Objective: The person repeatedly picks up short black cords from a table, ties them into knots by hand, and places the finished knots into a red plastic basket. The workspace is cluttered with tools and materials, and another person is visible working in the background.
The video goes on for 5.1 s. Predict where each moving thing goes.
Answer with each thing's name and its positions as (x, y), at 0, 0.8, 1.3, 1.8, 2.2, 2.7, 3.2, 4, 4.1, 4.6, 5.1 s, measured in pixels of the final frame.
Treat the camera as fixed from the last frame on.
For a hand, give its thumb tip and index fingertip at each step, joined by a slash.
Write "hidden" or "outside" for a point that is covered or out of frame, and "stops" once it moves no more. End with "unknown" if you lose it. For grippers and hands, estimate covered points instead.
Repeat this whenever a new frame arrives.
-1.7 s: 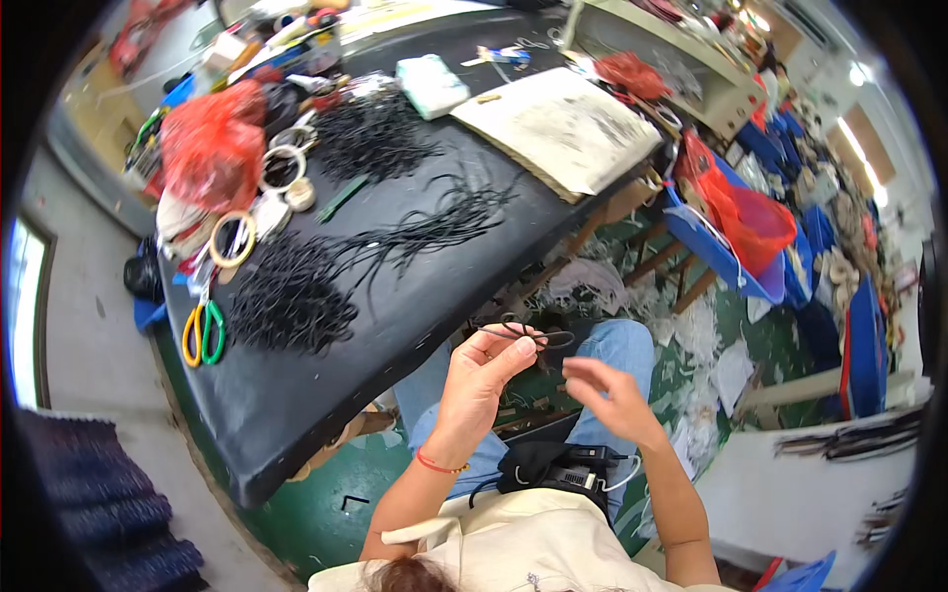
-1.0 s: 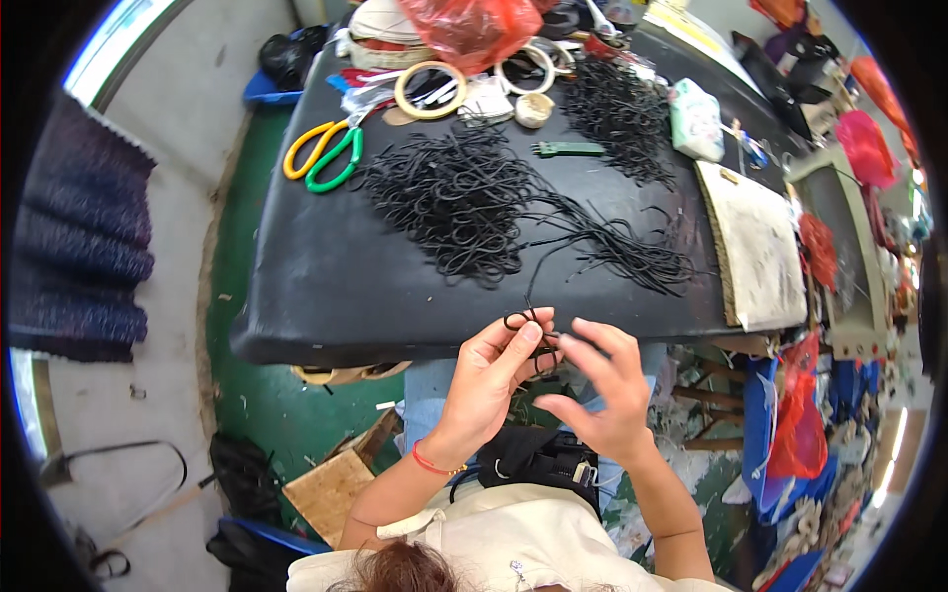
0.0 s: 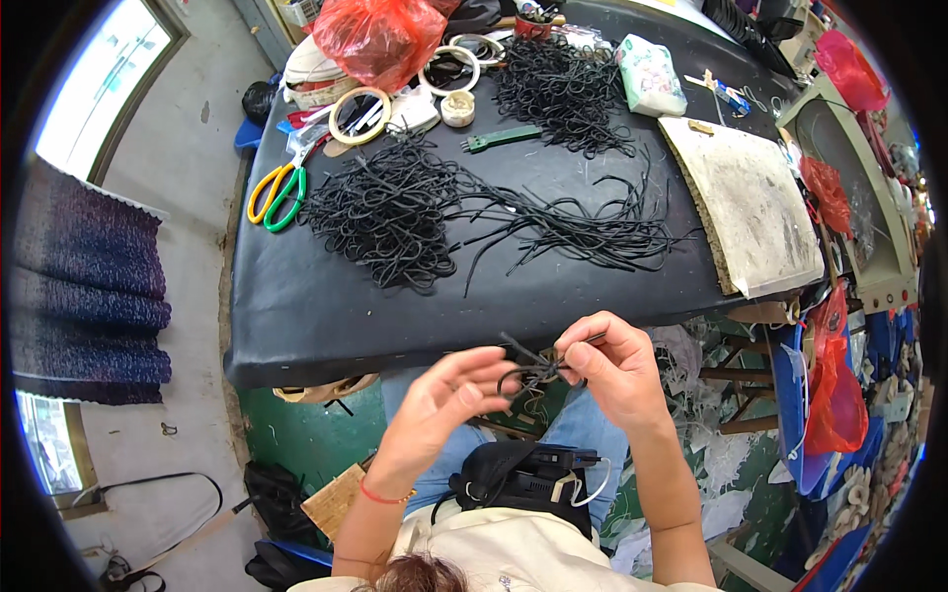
short black cord: (545, 366) (534, 355) (538, 349) (542, 362) (543, 331) (515, 314) hidden hidden hidden hidden hidden
short black cord: hidden hidden hidden hidden hidden hidden (563, 226) (522, 260) (521, 263) (508, 307) (530, 284)
left hand: (490, 395)/(494, 346) (523, 365)/(528, 350) (527, 357)/(527, 343) (537, 377)/(537, 353) (503, 316)/(537, 324) (504, 320)/(505, 321) (502, 229)/(507, 200) (516, 248)/(527, 252) (513, 254)/(526, 254) (497, 261)/(511, 263) (521, 286)/(530, 281)
right hand: (571, 349)/(560, 338) (547, 369)/(538, 359) (569, 347)/(550, 342) (553, 347)/(558, 362) (586, 304)/(553, 324) (530, 319)/(529, 317) (573, 230)/(575, 220) (547, 257)/(537, 239) (545, 266)/(532, 247) (556, 292)/(553, 273) (571, 296)/(567, 281)

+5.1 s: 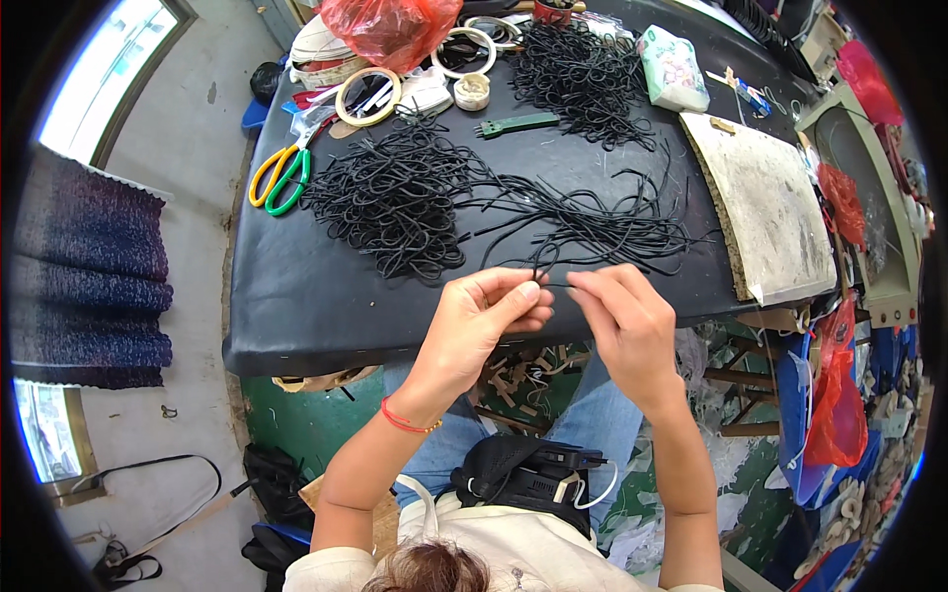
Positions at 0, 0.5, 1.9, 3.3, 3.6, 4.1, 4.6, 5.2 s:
short black cord: (542, 283) (550, 299) (552, 338) (577, 360) (577, 344) (559, 326) stops
left hand: (532, 284)/(543, 279) (542, 310)/(554, 295) (561, 349)/(557, 311) (568, 376)/(575, 372) (567, 362)/(573, 354) (547, 333)/(553, 338) (551, 326)/(552, 334) (549, 324)/(553, 335)
right hand: (585, 297)/(582, 282) (569, 323)/(563, 311) (569, 315)/(567, 316) (591, 322)/(598, 358) (591, 305)/(593, 337) (573, 331)/(569, 336) (568, 332)/(563, 327) (584, 307)/(563, 315)

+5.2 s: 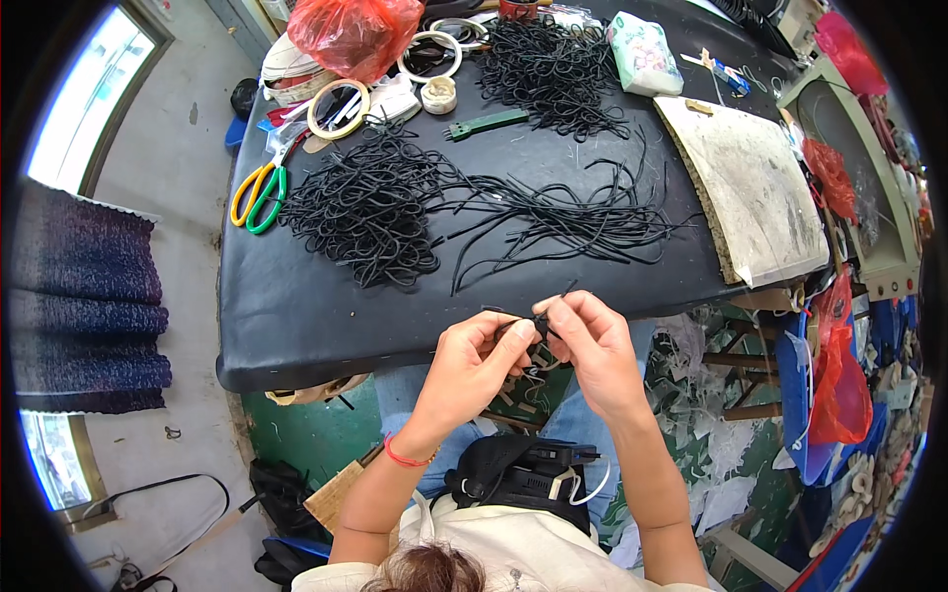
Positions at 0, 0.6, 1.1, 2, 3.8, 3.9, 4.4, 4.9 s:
short black cord: hidden (526, 262) (487, 295) (476, 285) (520, 328) (520, 331) (526, 324) (540, 353)
left hand: (525, 323)/(531, 333) (394, 218)/(382, 225) (477, 316)/(476, 291) (466, 289)/(479, 285) (506, 336)/(511, 317) (509, 338)/(509, 319) (518, 337)/(515, 314) (523, 371)/(516, 331)
right hand: (559, 304)/(540, 312) (557, 277)/(560, 263) (513, 296)/(505, 281) (517, 315)/(516, 299) (526, 356)/(524, 344) (526, 348)/(528, 342) (529, 336)/(540, 336) (545, 319)/(544, 327)

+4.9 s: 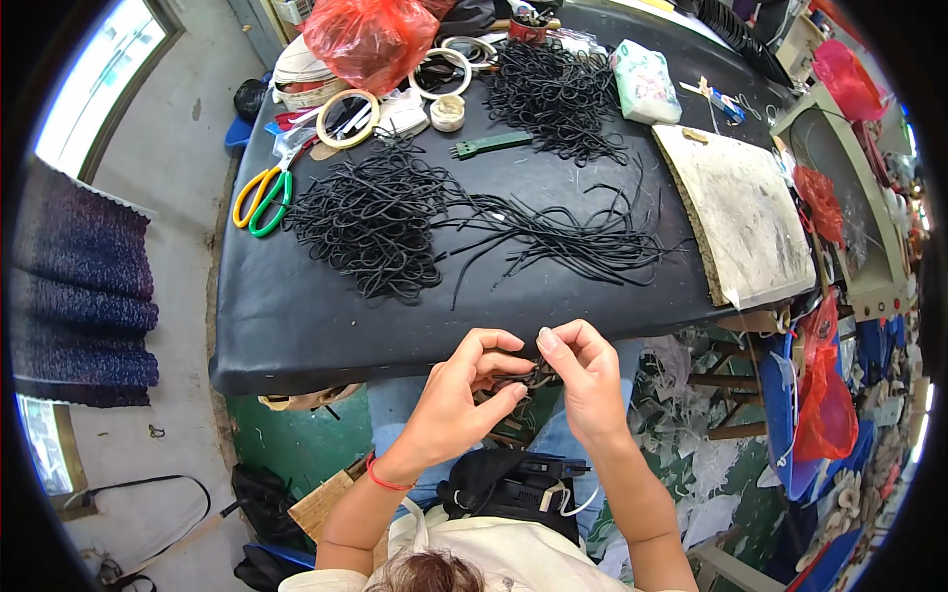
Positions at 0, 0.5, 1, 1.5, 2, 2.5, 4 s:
short black cord: (536, 369) (529, 371) (538, 369) (545, 368) (530, 357) (520, 322) (531, 337)
left hand: (519, 385)/(514, 347) (522, 383)/(525, 370) (536, 388)/(530, 381) (537, 387)/(539, 369) (521, 361)/(526, 362) (519, 327)/(526, 314) (522, 346)/(522, 339)
right hand: (542, 336)/(541, 343) (559, 339)/(548, 358) (544, 342)/(546, 361) (553, 326)/(555, 351) (539, 353)/(535, 355) (561, 344)/(554, 338) (543, 353)/(535, 340)

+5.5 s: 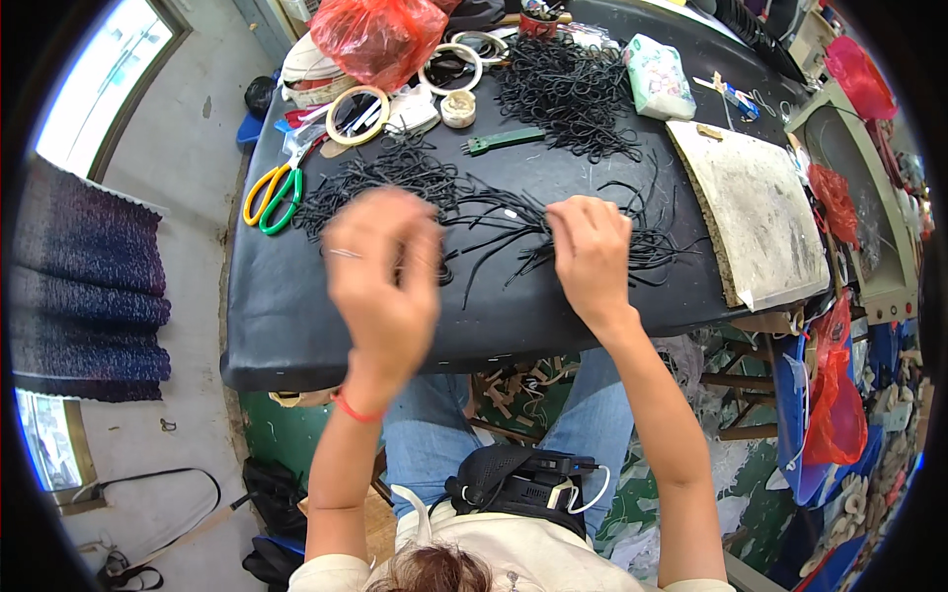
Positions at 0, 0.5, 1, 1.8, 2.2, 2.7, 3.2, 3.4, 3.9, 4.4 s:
short black cord: hidden (615, 237) (649, 271) (720, 327) (664, 324) (573, 405) (539, 357) (532, 352) (540, 362) (549, 391)
left hand: (443, 240)/(427, 223) (531, 573)/(538, 565) outside/(576, 569) outside/(561, 568) (552, 584)/(573, 563) (550, 410)/(573, 389) (529, 370)/(544, 365) (525, 361)/(539, 356) (528, 360)/(546, 366) (532, 398)/(536, 391)
right hand: (556, 220)/(558, 211) (616, 243)/(628, 236) (652, 279)/(669, 276) (715, 337)/(728, 337) (665, 339)/(680, 329) (589, 413)/(593, 400) (570, 364)/(565, 341) (557, 373)/(546, 349) (561, 380)/(565, 364) (584, 389)/(582, 375)

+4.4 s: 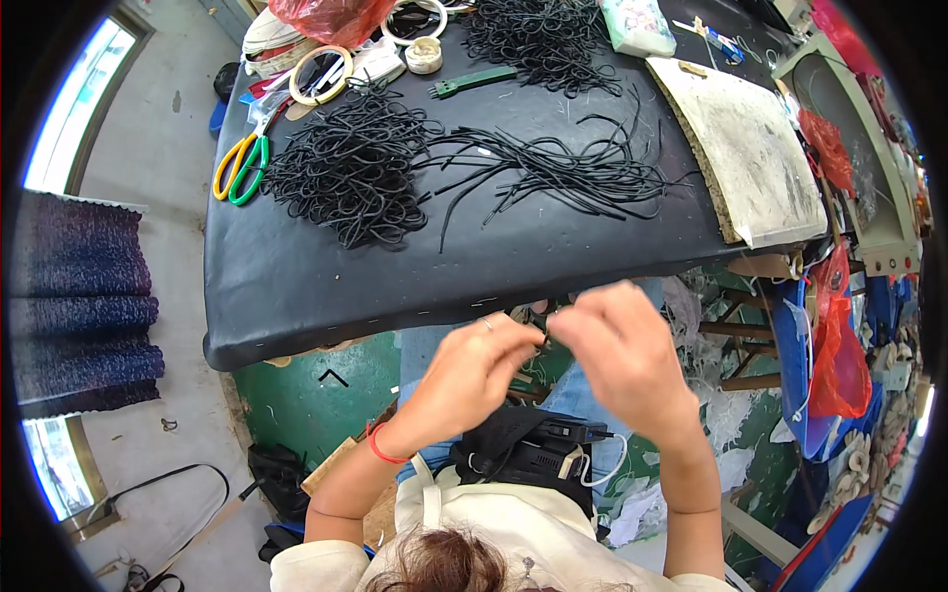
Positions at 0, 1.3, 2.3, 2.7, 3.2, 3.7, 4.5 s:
short black cord: (544, 333) (527, 344) (559, 344) (557, 318) (547, 307) (548, 303) (541, 308)
left hand: (525, 343)/(530, 335) (540, 347)/(532, 321) (554, 361)/(556, 353) (547, 338)/(548, 341) (539, 316)/(542, 314) (541, 314)/(547, 307) (533, 321)/(539, 324)
right hand: (582, 328)/(578, 312) (546, 322)/(548, 319) (568, 307)/(578, 339) (576, 279)/(574, 306) (561, 316)/(554, 312) (571, 286)/(554, 277) (554, 301)/(550, 318)

